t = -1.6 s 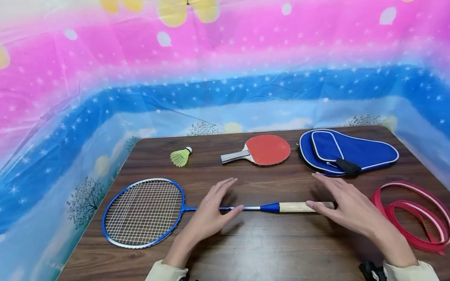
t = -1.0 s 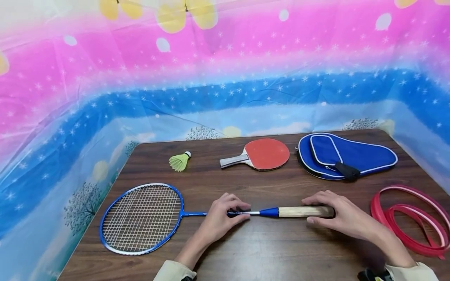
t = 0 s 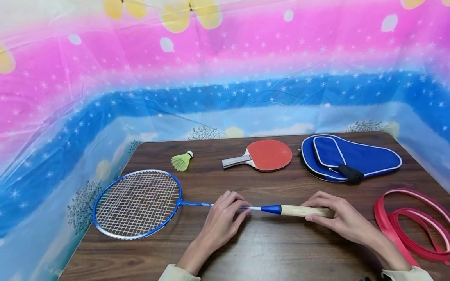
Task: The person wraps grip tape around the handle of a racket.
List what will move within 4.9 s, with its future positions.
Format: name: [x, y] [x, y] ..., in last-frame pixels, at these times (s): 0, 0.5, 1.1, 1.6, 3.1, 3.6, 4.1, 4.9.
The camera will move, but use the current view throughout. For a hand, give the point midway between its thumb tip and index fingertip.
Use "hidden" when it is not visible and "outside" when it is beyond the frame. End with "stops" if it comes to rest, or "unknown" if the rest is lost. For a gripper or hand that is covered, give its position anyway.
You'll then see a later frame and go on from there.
blue and white badminton racket: [198, 205] [195, 193] [191, 184] [189, 198] [189, 206] stops
red grip tape: [413, 226] [413, 226] [413, 226] [413, 226] [413, 226] [411, 229] [409, 231] [396, 217]
left hand: [245, 206] [243, 199] [251, 191] [255, 194] [259, 203] stops
right hand: [297, 209] [296, 205] [299, 204] [297, 208] [348, 199] unknown

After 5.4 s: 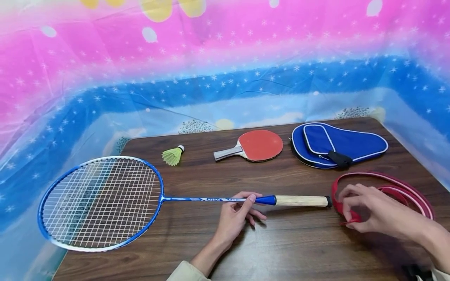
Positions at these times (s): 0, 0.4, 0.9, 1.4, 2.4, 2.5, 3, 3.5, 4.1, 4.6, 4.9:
blue and white badminton racket: [182, 199] [183, 200] [182, 199] [182, 199] [185, 191] stops
red grip tape: [387, 195] [389, 191] [383, 198] [384, 197] [385, 197] [384, 198] [383, 200] [383, 201] [380, 201] [377, 203] [376, 203]
left hand: [252, 194] [252, 194] [252, 193] [252, 194] [256, 192] [258, 192] [260, 196] [262, 197] [263, 199] stops
right hand: [336, 219] [308, 192] [277, 185] [274, 194] [271, 194] [271, 195] [272, 194] [271, 195] [270, 197] [277, 194] [274, 192]

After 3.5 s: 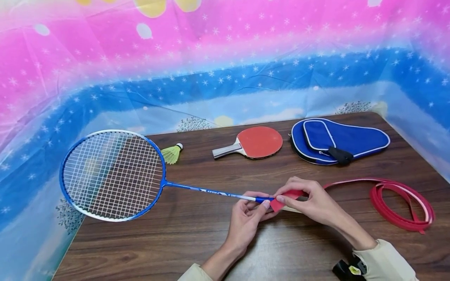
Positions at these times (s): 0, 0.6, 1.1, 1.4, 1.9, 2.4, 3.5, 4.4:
red grip tape: [390, 201] [389, 202] [387, 203] [386, 204] [384, 205] [382, 205] stops

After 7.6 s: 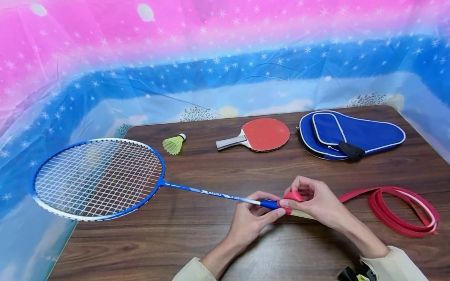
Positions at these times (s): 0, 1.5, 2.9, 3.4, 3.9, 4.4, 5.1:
blue and white badminton racket: [183, 187] [185, 189] [184, 188] [183, 192] [183, 174] [185, 177] [183, 181]

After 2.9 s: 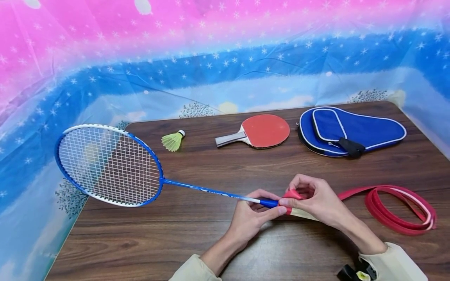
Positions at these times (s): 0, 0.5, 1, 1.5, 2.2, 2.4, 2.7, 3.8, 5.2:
blue and white badminton racket: [184, 185] [183, 189] [183, 171] [184, 174] [182, 178] [182, 178] [182, 177] [185, 173] [184, 173]

